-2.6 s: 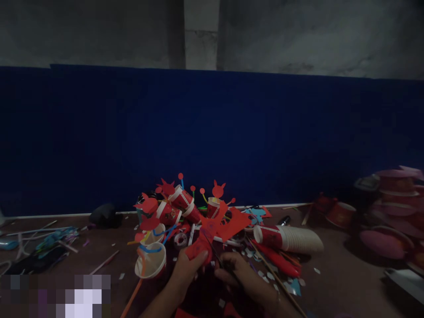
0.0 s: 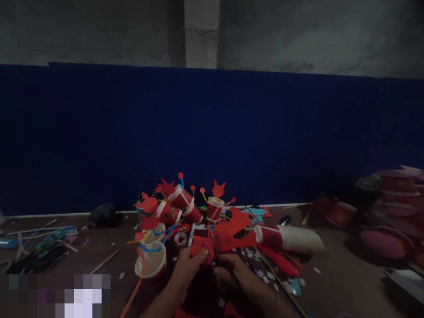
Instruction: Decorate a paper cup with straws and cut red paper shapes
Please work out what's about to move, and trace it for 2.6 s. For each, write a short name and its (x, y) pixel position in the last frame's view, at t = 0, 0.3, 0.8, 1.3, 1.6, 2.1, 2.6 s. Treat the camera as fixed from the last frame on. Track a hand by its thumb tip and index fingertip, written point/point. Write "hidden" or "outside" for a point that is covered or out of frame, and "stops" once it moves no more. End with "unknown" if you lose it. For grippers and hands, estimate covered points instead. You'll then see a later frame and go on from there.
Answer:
left hand: (211, 247)/(210, 254) (211, 248)/(210, 254) (209, 248)/(210, 252) (208, 250)/(207, 251) (206, 242)/(203, 253) (202, 246)/(204, 249) (203, 248)/(204, 248)
right hand: (213, 271)/(211, 274) (212, 272)/(212, 274) (213, 271)/(214, 276) (212, 273)/(217, 280) (213, 268)/(208, 270) (211, 261)/(199, 283) (205, 267)/(199, 270)

